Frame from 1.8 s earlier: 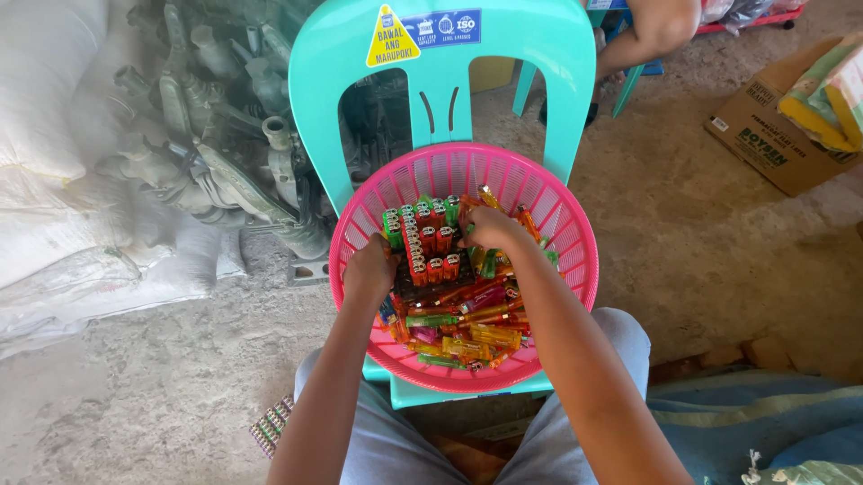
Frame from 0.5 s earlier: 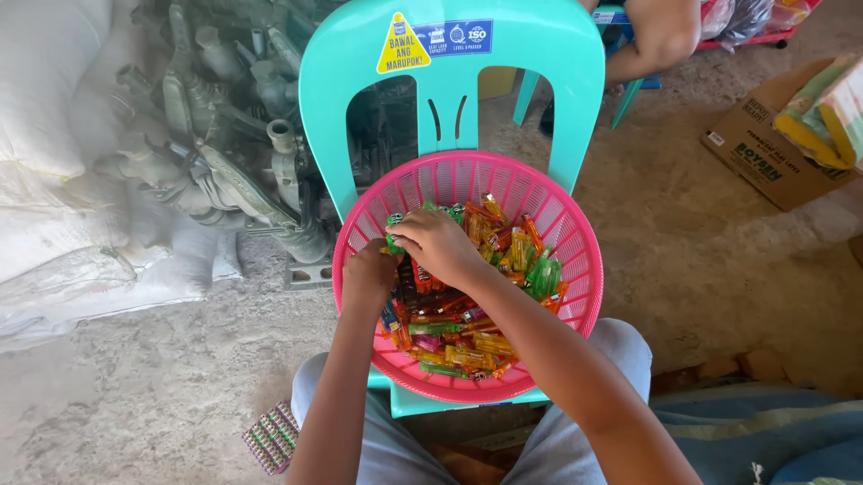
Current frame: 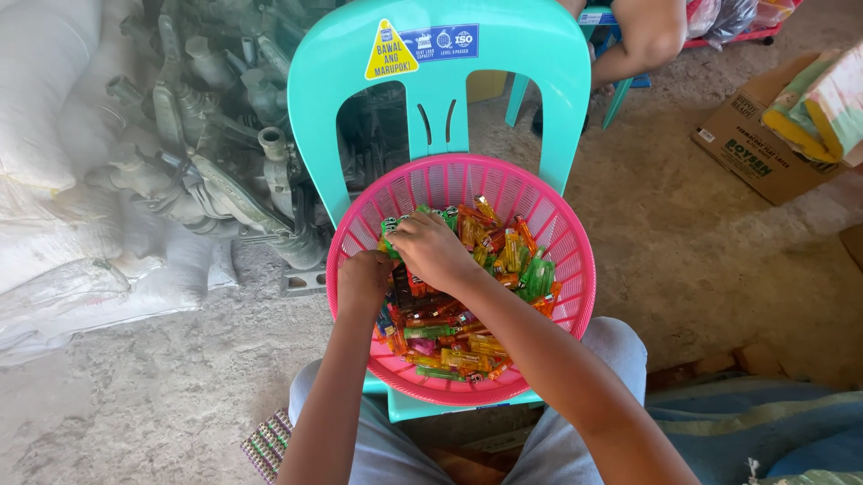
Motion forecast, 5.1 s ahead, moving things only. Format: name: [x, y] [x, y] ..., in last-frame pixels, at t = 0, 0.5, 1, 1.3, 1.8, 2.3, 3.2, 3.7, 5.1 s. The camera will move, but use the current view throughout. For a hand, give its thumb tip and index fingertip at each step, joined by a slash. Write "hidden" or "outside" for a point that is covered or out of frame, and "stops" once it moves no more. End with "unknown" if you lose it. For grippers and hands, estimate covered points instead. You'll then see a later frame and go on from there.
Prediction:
left hand: [393, 262]/[387, 270] [389, 262]/[388, 264] [389, 257]/[383, 252] [391, 256]/[381, 228] [388, 257]/[384, 211] [412, 245]/[364, 193] [430, 248]/[372, 196] [429, 221]/[372, 172] [481, 335]/[485, 319]
right hand: [399, 246]/[391, 238] [396, 248]/[391, 246] [396, 246]/[394, 242] [399, 245]/[396, 242] [397, 245]/[392, 235] [388, 229]/[405, 167] [432, 198]/[455, 144] [484, 205]/[473, 188] [478, 241]/[492, 235]

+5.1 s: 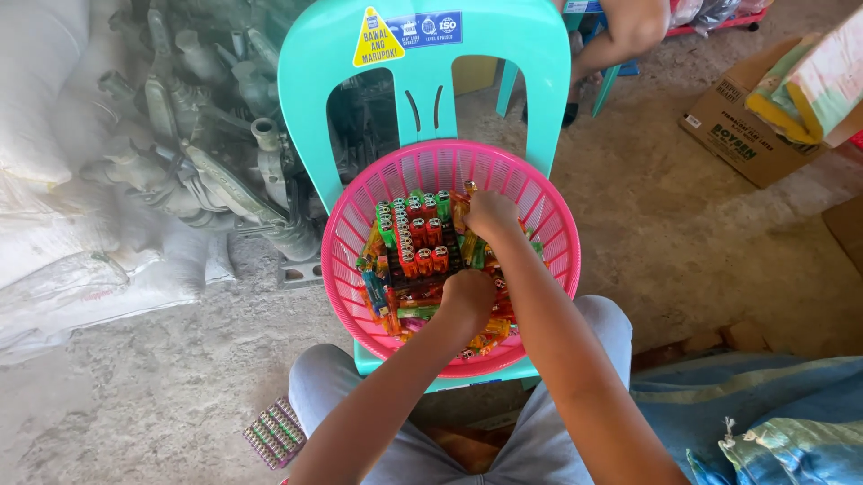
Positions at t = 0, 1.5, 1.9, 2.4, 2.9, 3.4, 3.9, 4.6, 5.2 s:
purple lighter: hidden [385, 217] [463, 187] [475, 199] [487, 210] [498, 221] stops
green lighter: hidden hidden hidden hidden hidden [481, 186] [381, 201] [377, 225] [389, 231]
left hand: [472, 311]/[476, 296] [379, 245]/[377, 229] [383, 248]/[378, 236] [390, 251]/[383, 242] [399, 271]/[390, 250] [405, 278]/[395, 250] [388, 229]/[375, 212] [384, 235]/[359, 225] [387, 250]/[380, 239]
right hand: [467, 221]/[481, 215] [396, 214]/[391, 196] [468, 177]/[461, 169] [478, 244]/[469, 230] [475, 258]/[472, 237] [481, 192]/[493, 181] [401, 205]/[404, 195] [374, 222]/[378, 206] [393, 228]/[388, 221]

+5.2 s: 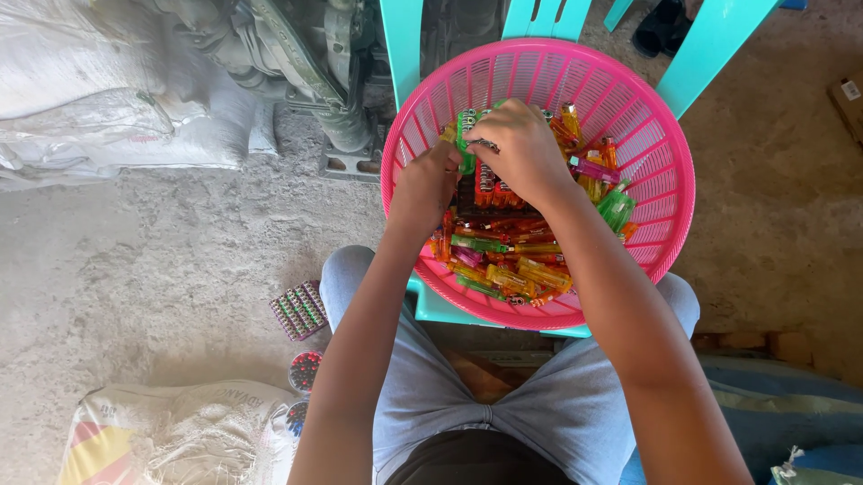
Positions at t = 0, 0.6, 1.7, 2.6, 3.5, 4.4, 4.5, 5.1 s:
left hand: [457, 172]/[453, 158] [461, 222]/[464, 214] [463, 176]/[447, 164] [457, 182]/[449, 177] [476, 211]/[461, 211] [460, 168]/[465, 147] [452, 164]/[461, 142] [449, 160]/[450, 141]
right hand: [473, 149]/[469, 139] [476, 143]/[475, 138] [464, 155]/[464, 140] [467, 167]/[472, 154] [571, 188]/[578, 184] [468, 203]/[469, 110] [461, 198]/[466, 107] [466, 153]/[474, 116]

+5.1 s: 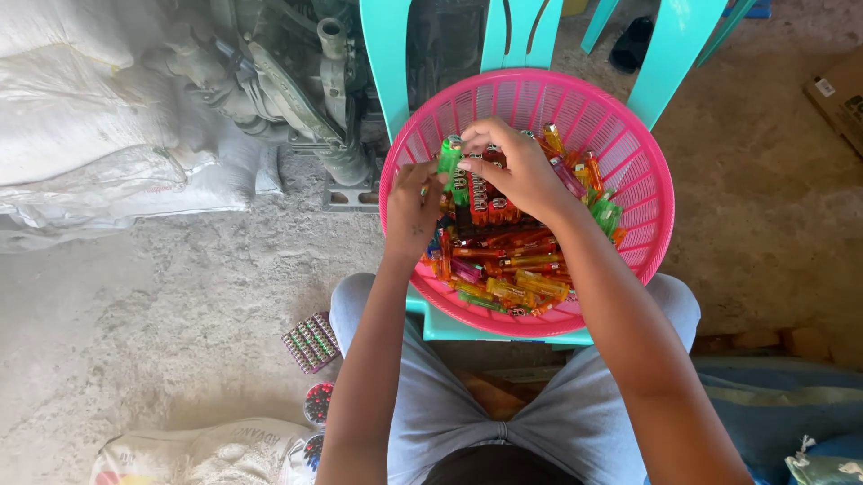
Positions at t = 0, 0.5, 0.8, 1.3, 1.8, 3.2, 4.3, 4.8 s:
green lighter: [449, 160] [457, 192] stops
left hand: [442, 179]/[442, 162] [457, 197]/[443, 181] [448, 197]/[445, 178] [453, 199]/[445, 181] [456, 224]/[443, 220] [458, 214]/[443, 208] [471, 230]/[465, 226] [473, 221]/[461, 222]
right hand: [457, 171]/[462, 136] [457, 198]/[453, 183] [461, 197]/[460, 185] [459, 200]/[463, 192] [505, 136]/[502, 134] [515, 173]/[520, 173] [596, 214]/[592, 200] [593, 219]/[592, 198]

